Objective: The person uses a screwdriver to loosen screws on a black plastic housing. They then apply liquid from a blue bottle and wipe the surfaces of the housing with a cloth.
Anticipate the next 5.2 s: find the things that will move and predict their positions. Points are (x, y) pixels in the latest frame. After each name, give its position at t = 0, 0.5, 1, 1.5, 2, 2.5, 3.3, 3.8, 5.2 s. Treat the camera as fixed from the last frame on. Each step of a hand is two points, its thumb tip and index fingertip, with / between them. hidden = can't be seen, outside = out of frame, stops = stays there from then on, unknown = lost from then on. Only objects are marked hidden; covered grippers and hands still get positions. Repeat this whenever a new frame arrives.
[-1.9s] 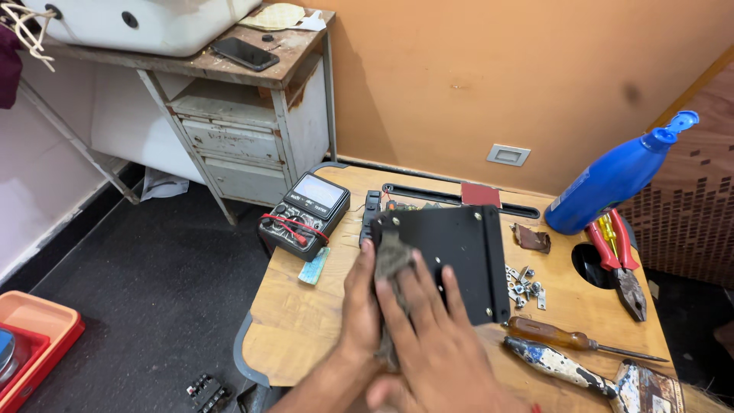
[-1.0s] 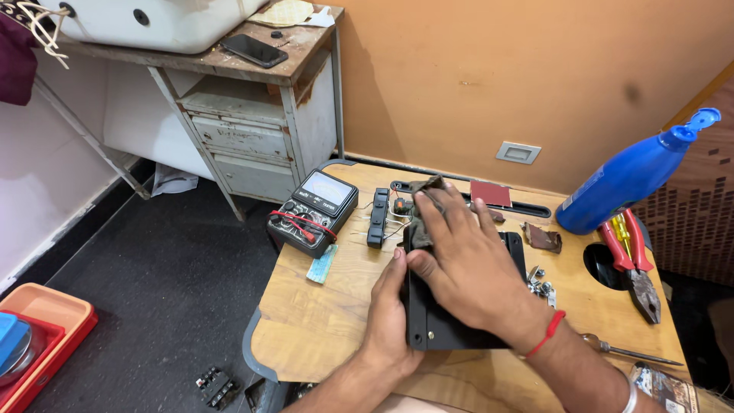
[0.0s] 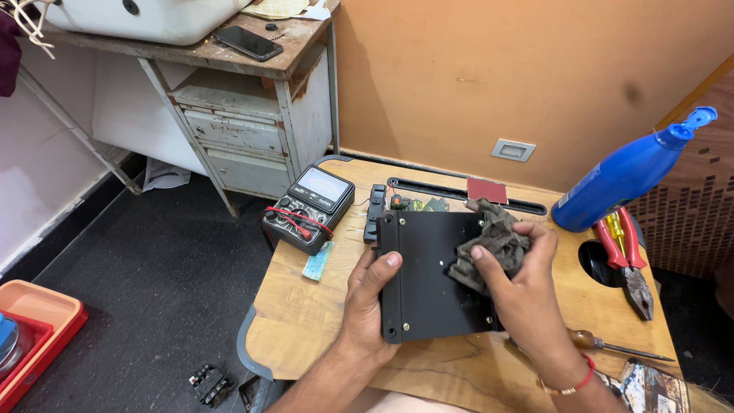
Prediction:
black plastic housing: (438, 275) (451, 292) (431, 273) (438, 284) (442, 286) (430, 280) (424, 271) stops
grey cloth rag: (489, 245) (494, 225) (487, 275) (505, 231) (507, 266) (515, 233) (490, 298) (426, 317) (408, 361)
left hand: (392, 258)/(409, 240) (405, 268)/(421, 256) (375, 259)/(399, 237) (379, 263)/(409, 245) (390, 262)/(413, 248) (387, 272)/(401, 245) (368, 242)/(405, 238) (375, 236)/(401, 236) (352, 239)/(397, 235)
right hand: (478, 251)/(512, 224) (515, 213)/(488, 220) (493, 287)/(484, 259) (494, 247)/(481, 235) (483, 278)/(480, 270) (497, 236)/(475, 226) (476, 320)/(475, 232) (410, 317)/(421, 242) (402, 379)/(397, 280)

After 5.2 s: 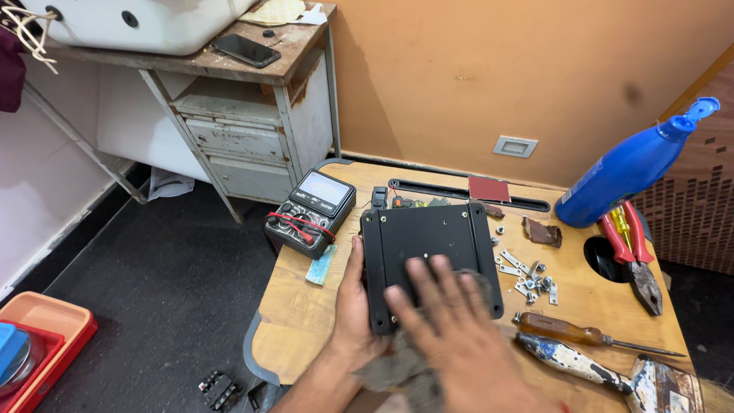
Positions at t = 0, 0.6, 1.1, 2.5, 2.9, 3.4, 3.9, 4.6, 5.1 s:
black plastic housing: (430, 264) (452, 316) (452, 301) (433, 288) (433, 296) (442, 303) (441, 263) (417, 258) (423, 272)
grey cloth rag: (411, 358) (489, 209) (573, 297) (487, 248) (424, 310) (496, 228) (508, 233) (571, 260) (414, 271)
left hand: (353, 237)/(399, 232) (372, 261)/(422, 263) (419, 366)/(434, 312) (433, 328)/(412, 286) (433, 337)/(402, 308) (414, 358)/(402, 318) (352, 282)/(319, 195) (382, 252)/(383, 230) (380, 254)/(395, 244)
right hand: (406, 375)/(398, 277) (493, 202)/(482, 213) (559, 333)/(516, 226) (476, 233)/(474, 210) (433, 342)/(387, 268) (500, 221)/(456, 210) (493, 243)/(480, 231) (554, 255)/(558, 218) (429, 283)/(399, 251)

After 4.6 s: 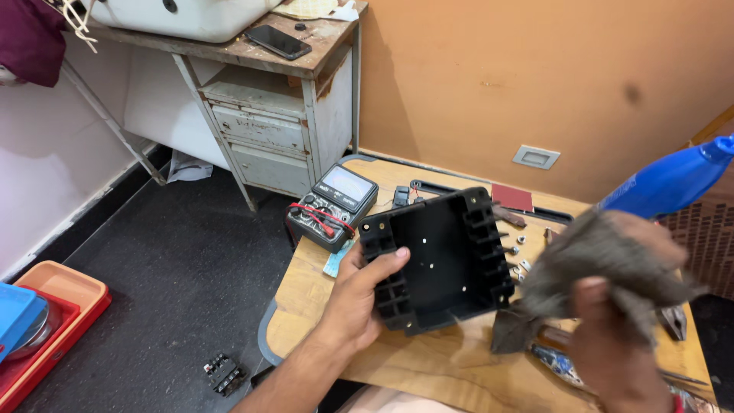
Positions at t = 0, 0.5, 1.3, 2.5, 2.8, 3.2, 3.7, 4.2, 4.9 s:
black plastic housing: (436, 262) (441, 275) (439, 279) (465, 271) (474, 274) (481, 260) (451, 263) (450, 264) (450, 294)
grey cloth rag: (596, 273) (432, 274) (506, 285) (567, 359) (561, 250) (588, 255) (583, 255) (594, 291) (467, 272)
left hand: (402, 253)/(403, 231) (400, 255)/(413, 246) (433, 287)/(415, 252) (436, 322)/(417, 276) (448, 311)/(446, 321) (394, 275)/(366, 200) (404, 261)/(438, 245) (399, 251)/(436, 234) (440, 285)/(458, 262)
right hand: (579, 267)/(584, 231) (447, 287)/(418, 253) (534, 258)/(514, 230) (638, 356)/(562, 329) (589, 242)/(546, 229) (550, 265)/(531, 233) (626, 234)/(592, 244) (615, 254)/(597, 232) (450, 217)/(469, 166)

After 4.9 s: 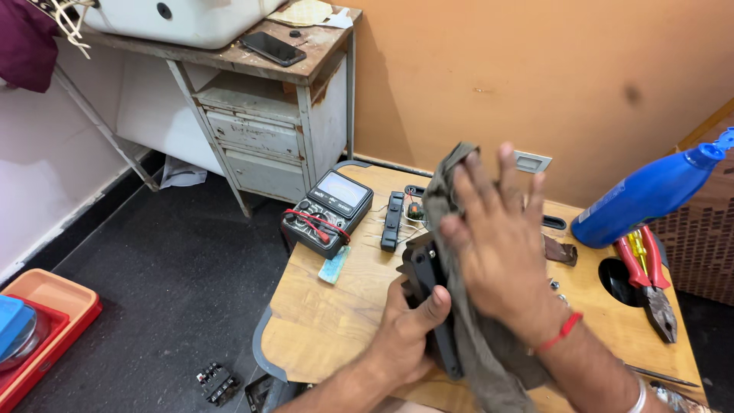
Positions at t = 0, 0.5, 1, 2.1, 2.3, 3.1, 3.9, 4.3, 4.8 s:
black plastic housing: (447, 298) (480, 258) (438, 265) (432, 259) (464, 266) (490, 293) (414, 336) (402, 330) (410, 316)
grey cloth rag: (464, 275) (426, 269) (491, 282) (454, 181) (442, 297) (564, 235) (551, 282) (623, 297) (435, 326)
left hand: (438, 289)/(455, 266) (413, 276)/(451, 240) (376, 252)/(439, 222) (362, 227)/(437, 214) (382, 238)/(442, 225) (471, 405)/(441, 323) (377, 369)/(370, 362) (359, 367)/(367, 356) (367, 338)/(381, 325)
right hand: (446, 221)/(464, 170) (415, 297)/(423, 220) (464, 210)/(471, 155) (472, 217)/(489, 155) (412, 223)/(419, 155) (581, 200)/(553, 195) (604, 233)/(629, 226) (612, 247)/(617, 247) (432, 308)/(428, 280)

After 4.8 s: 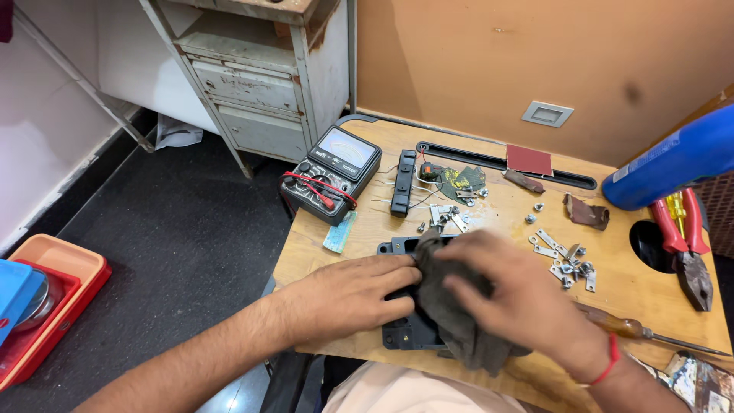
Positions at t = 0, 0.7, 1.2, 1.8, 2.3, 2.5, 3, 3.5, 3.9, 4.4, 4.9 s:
black plastic housing: (430, 294) (443, 286) (433, 284) stops
grey cloth rag: (459, 304) (456, 327) (450, 334) (465, 323) (468, 315) (481, 309) (471, 318) (436, 324) (435, 319) (431, 323) (439, 336)
left hand: (382, 318)/(397, 304) (415, 351)/(399, 247) (405, 352)/(384, 233) (404, 350)/(382, 232) (402, 350)/(385, 235) (404, 350)/(386, 237) (403, 348)/(385, 236) (401, 348)/(384, 235) (400, 349)/(385, 235) (400, 348)/(387, 237) (406, 352)/(386, 236)
right hand: (455, 284)/(450, 253) (456, 318)/(425, 313) (430, 308)/(411, 296) (429, 322)/(416, 305) (437, 324)/(404, 299) (431, 337)/(410, 304) (466, 294)/(443, 283) (436, 301)/(410, 285) (425, 283)/(416, 270) (445, 306)/(408, 280) (427, 313)/(431, 302)

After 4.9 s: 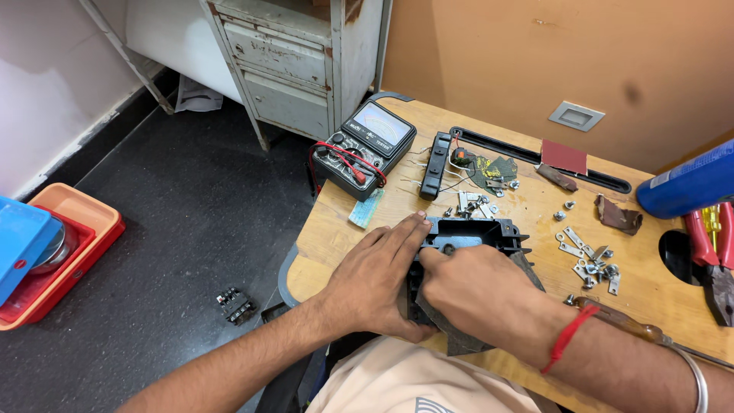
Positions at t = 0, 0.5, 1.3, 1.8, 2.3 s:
grey cloth rag: (461, 321) (508, 318) (448, 277) (446, 280) (440, 282)
right hand: (451, 298)/(455, 289) (514, 285)/(492, 274) (464, 277)/(469, 243) (456, 268)/(465, 248) (460, 277)/(455, 256)

